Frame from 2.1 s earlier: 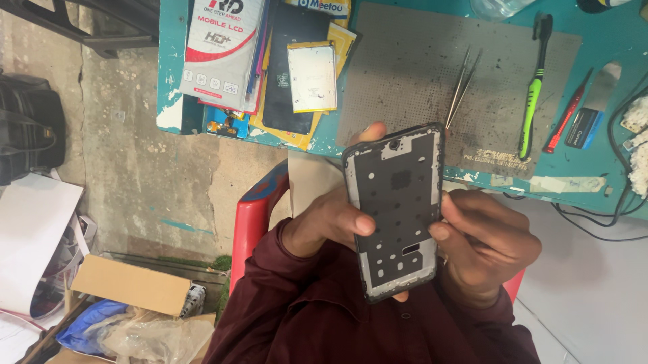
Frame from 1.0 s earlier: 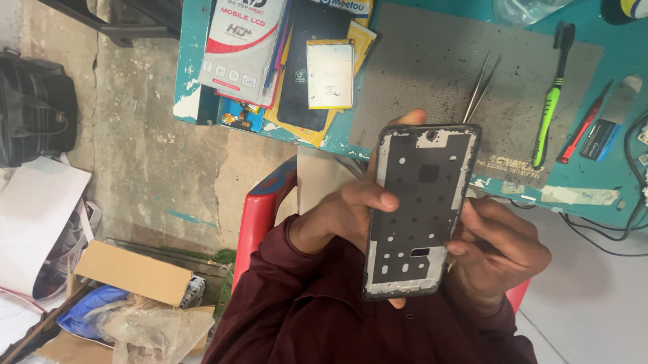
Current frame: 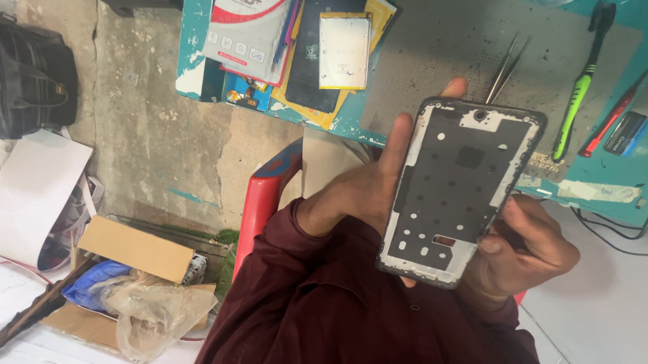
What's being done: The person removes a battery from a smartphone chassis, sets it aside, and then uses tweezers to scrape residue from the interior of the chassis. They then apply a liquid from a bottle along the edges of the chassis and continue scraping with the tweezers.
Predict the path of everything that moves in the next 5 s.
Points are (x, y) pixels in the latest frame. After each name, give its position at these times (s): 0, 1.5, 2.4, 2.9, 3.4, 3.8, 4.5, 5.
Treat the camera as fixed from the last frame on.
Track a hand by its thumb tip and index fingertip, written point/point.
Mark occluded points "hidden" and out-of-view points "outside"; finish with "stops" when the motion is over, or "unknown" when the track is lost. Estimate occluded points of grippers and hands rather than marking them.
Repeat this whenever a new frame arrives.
black and silver smartphone chassis: (457, 193) (397, 202) (350, 170) (319, 176) (375, 212) (388, 240) stops
black bottle with needle tip: hidden hidden hidden hidden outside (612, 98) (632, 110) (630, 112)
left hand: (438, 253)/(467, 141) (350, 254)/(427, 132) (329, 106)/(353, 73) (268, 107)/(317, 70) (343, 164)/(387, 107) (366, 315)/(359, 193) (369, 312)/(358, 201) (370, 313)/(357, 201)
right hand: (489, 240)/(517, 206) (431, 195)/(421, 183) (591, 45)/(638, 15) unknown

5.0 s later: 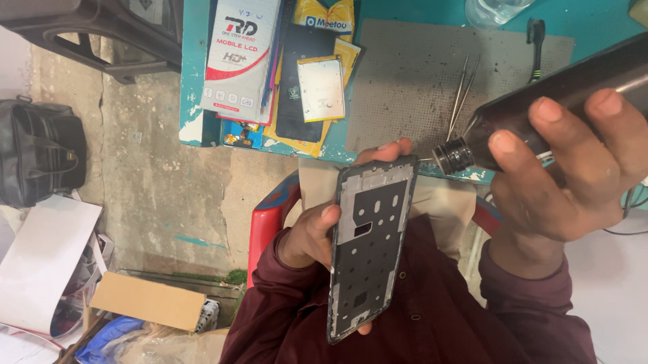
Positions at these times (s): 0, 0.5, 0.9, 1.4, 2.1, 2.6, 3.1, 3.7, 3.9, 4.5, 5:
black and silver smartphone chassis: (370, 248) (370, 246) (371, 244) (370, 244) (370, 238) (371, 236) (374, 235) (377, 230) (374, 227) (371, 228) (374, 235)
black bottle with needle tip: (560, 103) (564, 103) (562, 107) (555, 114) (543, 130) (542, 127) (543, 131) (521, 146) (524, 142) (543, 131) (550, 131)
left hand: (368, 318)/(331, 211) (367, 311)/(332, 209) (366, 314)/(334, 206) (363, 315)/(331, 207) (363, 296)/(328, 201) (359, 282)/(332, 199) (365, 305)/(338, 200) (360, 325)/(342, 191) (361, 318)/(338, 185) (362, 315)/(336, 186) (360, 324)/(342, 195)
right hand: (511, 143)/(491, 148) (517, 146)/(493, 149) (514, 149)/(492, 152) (503, 145)/(485, 160) (468, 165)/(472, 178) (467, 164)/(476, 176) (477, 156)/(480, 173) (507, 141)/(505, 158) (475, 153)/(495, 165) (492, 144)/(484, 172) (502, 160)/(489, 168)

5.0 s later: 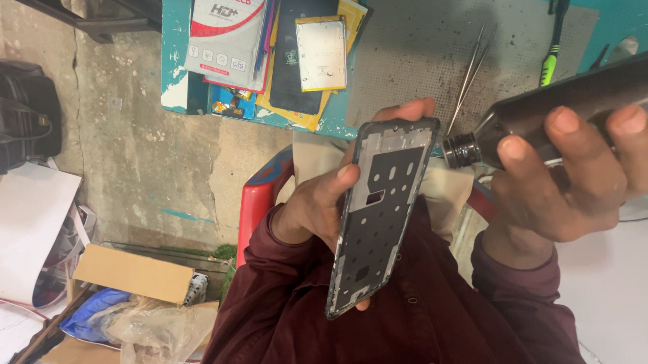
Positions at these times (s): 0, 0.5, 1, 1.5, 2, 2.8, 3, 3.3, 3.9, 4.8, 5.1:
black and silver smartphone chassis: (380, 216) (382, 216) (377, 213) (376, 207) (376, 201) (373, 193) (375, 187) (375, 181) (376, 174) (367, 159) (371, 162)
black bottle with needle tip: (569, 111) (569, 113) (556, 130) (546, 139) (541, 148) (527, 173) (524, 176) (520, 182) (519, 192) (509, 205) (519, 193)
left hand: (358, 309)/(350, 171) (359, 309)/(352, 170) (362, 305)/(342, 168) (367, 293)/(342, 160) (365, 286)/(344, 158) (374, 284)/(335, 146) (374, 282)/(333, 138) (378, 272)/(334, 134) (415, 199)/(333, 130) (381, 250)/(310, 109) (385, 244)/(317, 113)
right hand: (514, 143)/(501, 149) (517, 131)/(499, 154) (480, 146)/(481, 166) (477, 160)/(475, 183) (476, 175)/(473, 193) (475, 173)/(461, 206) (470, 180)/(455, 211) (451, 204)/(454, 218) (453, 212)/(454, 227) (441, 242)/(441, 238) (446, 227)/(455, 235)

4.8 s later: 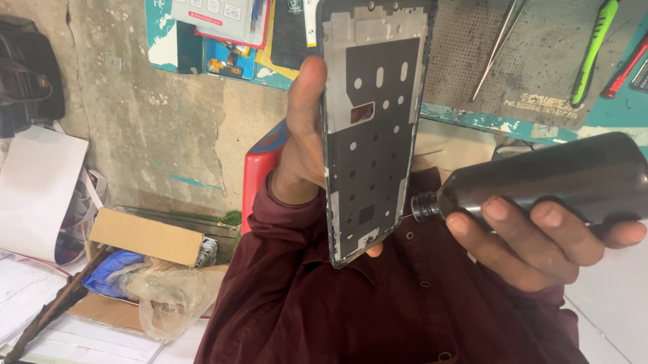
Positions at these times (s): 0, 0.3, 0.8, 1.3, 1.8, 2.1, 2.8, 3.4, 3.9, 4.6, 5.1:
black and silver smartphone chassis: (373, 131) (378, 135) (384, 134) (386, 135) (391, 79) (404, 57) (406, 50) (411, 59) (403, 57) stops
black bottle with needle tip: (537, 185) (551, 172) (557, 134) (579, 90) outside outside outside hidden hidden hidden hidden
metal tweezers: (500, 42) (500, 42) (500, 42) (500, 42) (500, 42) (500, 42) (497, 37) outside outside outside outside
left hand: (387, 233)/(303, 70) (392, 227)/(312, 75) (390, 242)/(328, 75) (385, 244)/(333, 71) (398, 171)/(394, 22) (404, 145)/(415, 14) (399, 133)/(415, 15) (400, 144)/(423, 22) (395, 142)/(409, 20) (396, 141)/(407, 20) (397, 143)/(414, 22)
right hand: (454, 223)/(455, 220) (461, 207)/(471, 218) (483, 161)/(479, 177) (511, 109)/(501, 127) (639, 21)/outside outside (510, 56)/(484, 32) (531, 42)/(564, 13) outside outside outside

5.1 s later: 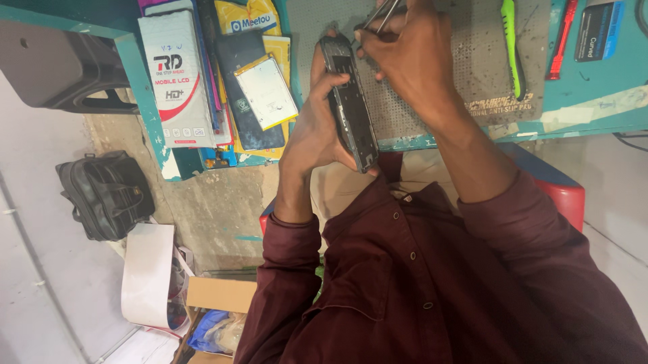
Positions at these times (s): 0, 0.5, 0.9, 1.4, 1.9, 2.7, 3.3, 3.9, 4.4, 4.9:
black and silver smartphone chassis: (349, 104) (351, 102) (350, 99) (349, 87) (349, 88) (351, 85) (349, 82) (351, 86) stops
metal tweezers: (384, 13) (388, 15) (390, 17) (383, 15) (389, 23) (399, 36) (416, 51) (429, 55) (429, 54) (433, 59)
left hand: (377, 175)/(341, 78) (378, 173)/(341, 78) (380, 171)/(343, 76) (387, 158)/(345, 65) (386, 158)/(344, 66) (385, 158)/(344, 63) (386, 153)/(341, 58) (388, 157)/(337, 59) (388, 161)/(336, 64) (389, 163)/(341, 63)
right hand: (355, 21)/outside (358, 21)/(376, 0) (362, 32)/(378, 8) (354, 27)/(363, 33) (360, 38)/(372, 27) (372, 56)/(389, 32) (383, 75)/(405, 50) (390, 73)/(412, 53) (392, 77)/(415, 54) (398, 82)/(419, 64)

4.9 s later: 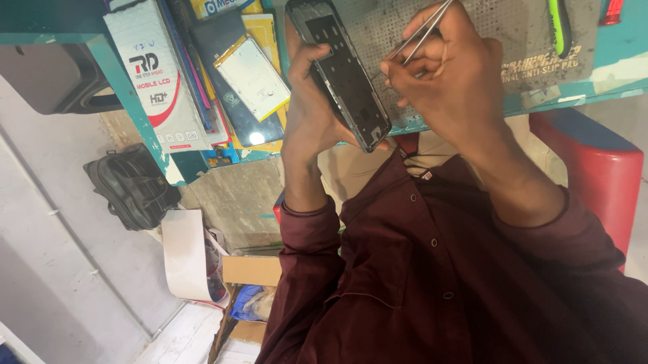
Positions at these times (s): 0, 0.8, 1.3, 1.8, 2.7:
metal tweezers: (422, 31) (421, 36) (419, 35) (422, 43) (433, 49)
right hand: (388, 60)/(409, 36) (386, 64)/(409, 37) (385, 60)/(408, 35) (389, 75)/(410, 48) (396, 84)/(416, 56)

